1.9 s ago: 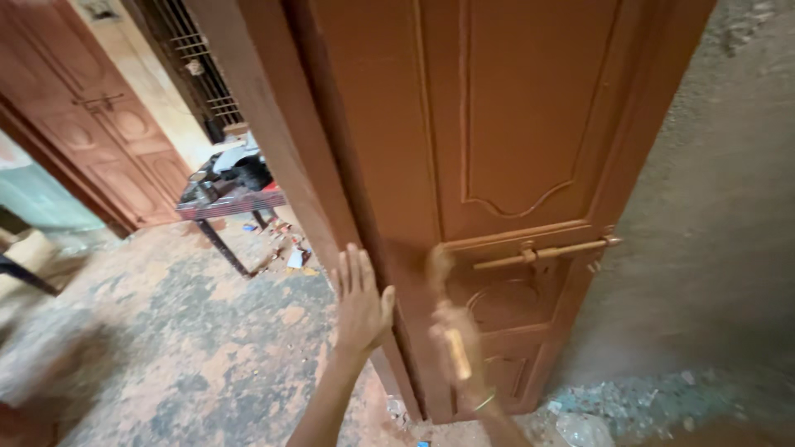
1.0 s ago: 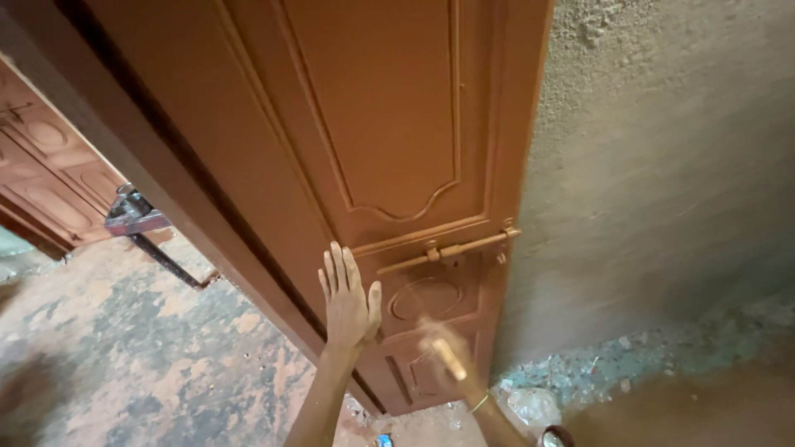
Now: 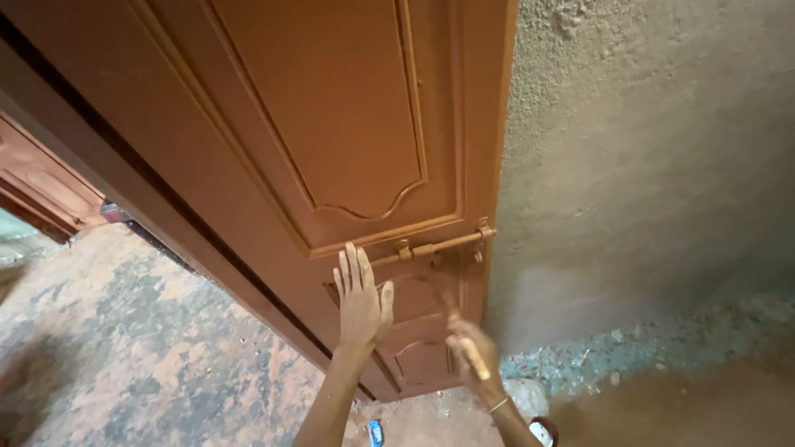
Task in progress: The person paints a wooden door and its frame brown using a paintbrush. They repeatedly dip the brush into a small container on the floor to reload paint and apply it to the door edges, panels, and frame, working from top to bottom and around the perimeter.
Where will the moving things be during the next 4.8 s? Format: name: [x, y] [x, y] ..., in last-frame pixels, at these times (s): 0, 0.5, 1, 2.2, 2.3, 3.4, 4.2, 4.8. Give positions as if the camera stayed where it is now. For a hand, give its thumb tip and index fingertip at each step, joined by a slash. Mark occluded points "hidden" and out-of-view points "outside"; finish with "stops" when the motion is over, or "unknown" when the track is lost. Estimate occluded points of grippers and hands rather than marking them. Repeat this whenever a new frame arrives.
wooden-handled paintbrush: [461, 330] [464, 301] [444, 302] [456, 294] [448, 302] [487, 292] [552, 284] [560, 280]
sliding door bolt: [425, 250] [425, 250] [425, 250] [434, 247] [440, 246] [443, 246] [443, 245] [425, 250]
left hand: [391, 282]/[358, 247] [388, 286]/[354, 252] [380, 291]/[346, 257] [394, 268]/[363, 236] [394, 275]/[363, 240] [385, 284]/[355, 247] [390, 272]/[375, 239] [356, 269]/[365, 250]
right hand: [449, 324]/[452, 313] [448, 310]/[450, 300] [435, 310]/[436, 301] [450, 309]/[450, 303] [441, 317]/[443, 312] [471, 297]/[474, 287] [530, 276]/[534, 268] [540, 273]/[544, 264]

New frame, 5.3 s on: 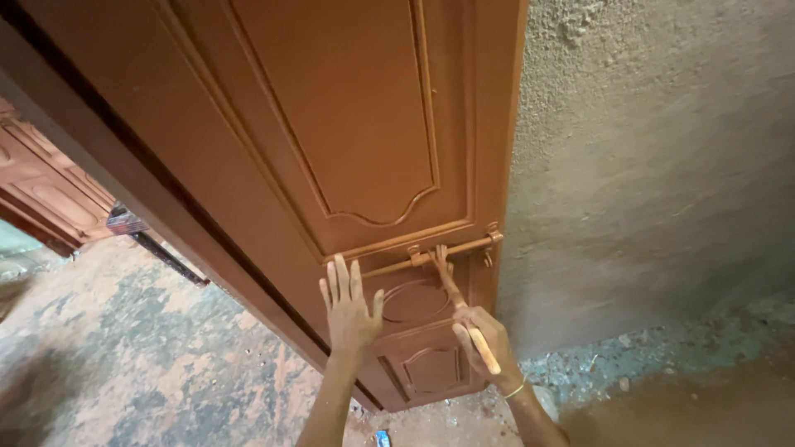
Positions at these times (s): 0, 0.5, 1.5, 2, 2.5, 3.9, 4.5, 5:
wooden-handled paintbrush: [462, 308] [511, 288] [496, 311] [389, 309] [341, 384] [235, 289] [246, 306] [298, 387]
left hand: [385, 282]/[355, 248] [413, 282]/[380, 247] [400, 292]/[364, 258] [346, 300]/[306, 265] [295, 314]/[256, 283] [246, 314]/[205, 283] [253, 309]/[217, 279] [249, 323]/[215, 291]
right hand: [458, 311]/[460, 302] [497, 289]/[498, 282] [480, 311]/[478, 303] [383, 333]/[374, 315] [319, 386]/[315, 376] [217, 318]/[213, 300] [222, 321]/[223, 301] [277, 385]/[266, 359]

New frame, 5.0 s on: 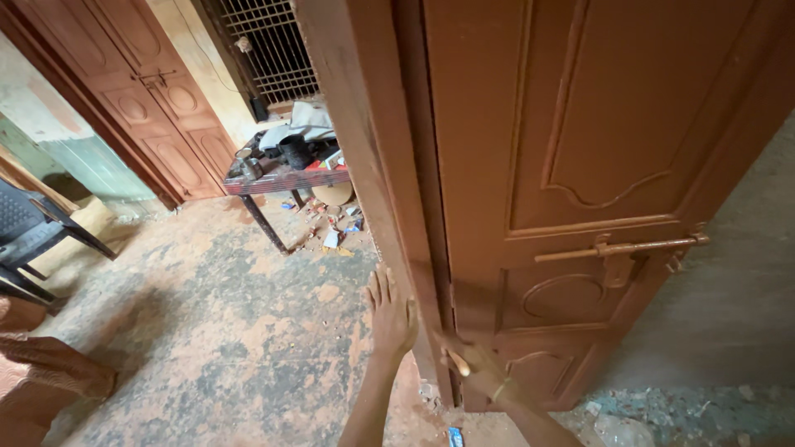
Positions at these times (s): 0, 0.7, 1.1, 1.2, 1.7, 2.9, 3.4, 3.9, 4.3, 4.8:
wooden-handled paintbrush: [452, 354] [513, 311] [586, 305] [687, 264] [587, 305] [657, 365] [720, 393] outside outside outside
left hand: [419, 281]/[389, 246] [478, 284]/[447, 243] [502, 289]/[472, 247] [511, 289]/[480, 247] [549, 291]/[522, 245] [579, 303]/[547, 262] [601, 332]/[577, 286] [722, 385]/[708, 332] outside/[767, 401] outside
right hand: [432, 348]/[421, 321] [496, 316]/[493, 303] [564, 306]/[563, 298] [686, 268]/[682, 248] [580, 298]/[578, 289] [630, 355]/[631, 349] [709, 371]/[705, 358] outside outside outside

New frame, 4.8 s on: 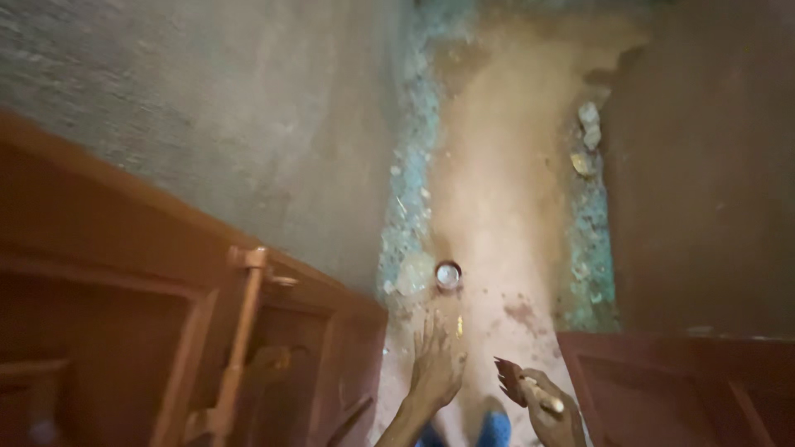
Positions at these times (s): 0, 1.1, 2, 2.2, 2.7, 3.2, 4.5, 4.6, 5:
wooden-handled paintbrush: [527, 386] [456, 278] [453, 272] [459, 264] [465, 272] [459, 285] [526, 307] [547, 319] [658, 417]
small round paint container: [447, 276] [447, 276] [447, 276] [444, 283] [445, 287] [441, 300] [462, 314] [462, 314] hidden
left hand: [465, 355]/[446, 319] [441, 291]/[428, 267] [440, 280]/[425, 262] [438, 273]/[428, 265] [443, 274]/[439, 271] [437, 293]/[434, 286] [479, 276]/[475, 251] [499, 278]/[496, 251] [604, 326]/[622, 294]
right hand: [519, 378]/[517, 373] [450, 272]/[453, 270] [449, 266]/[452, 263] [455, 262]/[453, 257] [464, 274]/[461, 271] [463, 288]/[457, 285] [533, 310]/[530, 304] [552, 325]/[551, 318] [659, 442]/[676, 423]

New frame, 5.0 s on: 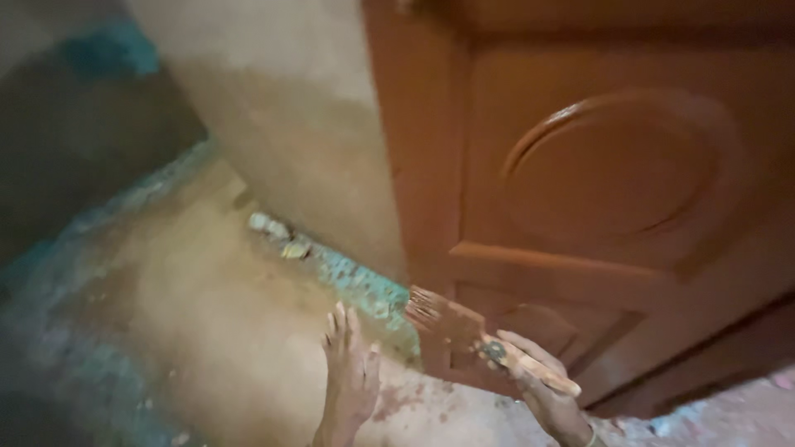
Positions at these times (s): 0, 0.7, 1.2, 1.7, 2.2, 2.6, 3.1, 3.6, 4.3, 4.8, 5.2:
wooden-handled paintbrush: [488, 349] outside hidden hidden hidden hidden hidden hidden hidden hidden hidden
left hand: [375, 345]/[349, 307] [531, 30]/outside unknown
right hand: [512, 366]/[500, 335] outside unknown

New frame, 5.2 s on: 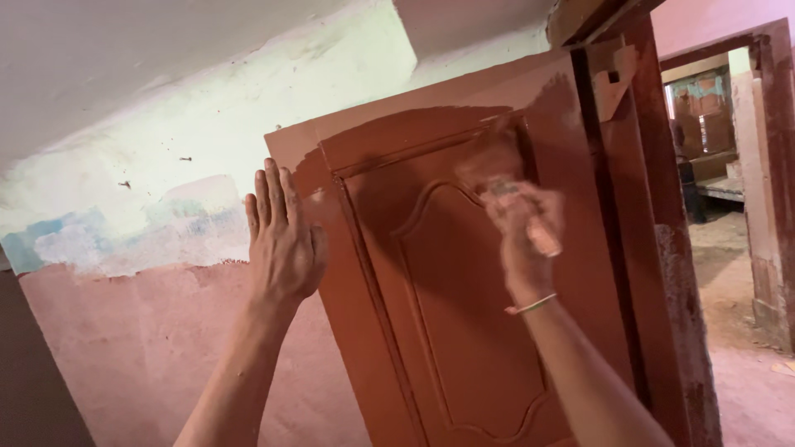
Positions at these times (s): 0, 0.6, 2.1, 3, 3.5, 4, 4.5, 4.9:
wooden-handled paintbrush: [507, 191] [620, 176] [315, 238] [299, 213] [384, 171] [425, 167] [419, 169] [608, 99]
left hand: [309, 227]/[279, 171] [297, 231]/[266, 177] [237, 244]/[191, 189] [236, 242]/[189, 183] [240, 242]/[195, 181] [232, 258]/[188, 195] [325, 216]/[291, 155] [350, 212]/[313, 148]
right hand: [516, 196]/[522, 189] [623, 181]/[635, 183] [325, 244]/[315, 241] [293, 208]/[310, 201] [367, 168]/[390, 174] [427, 174]/[446, 170] [417, 185]/[423, 178] [590, 102]/[595, 98]

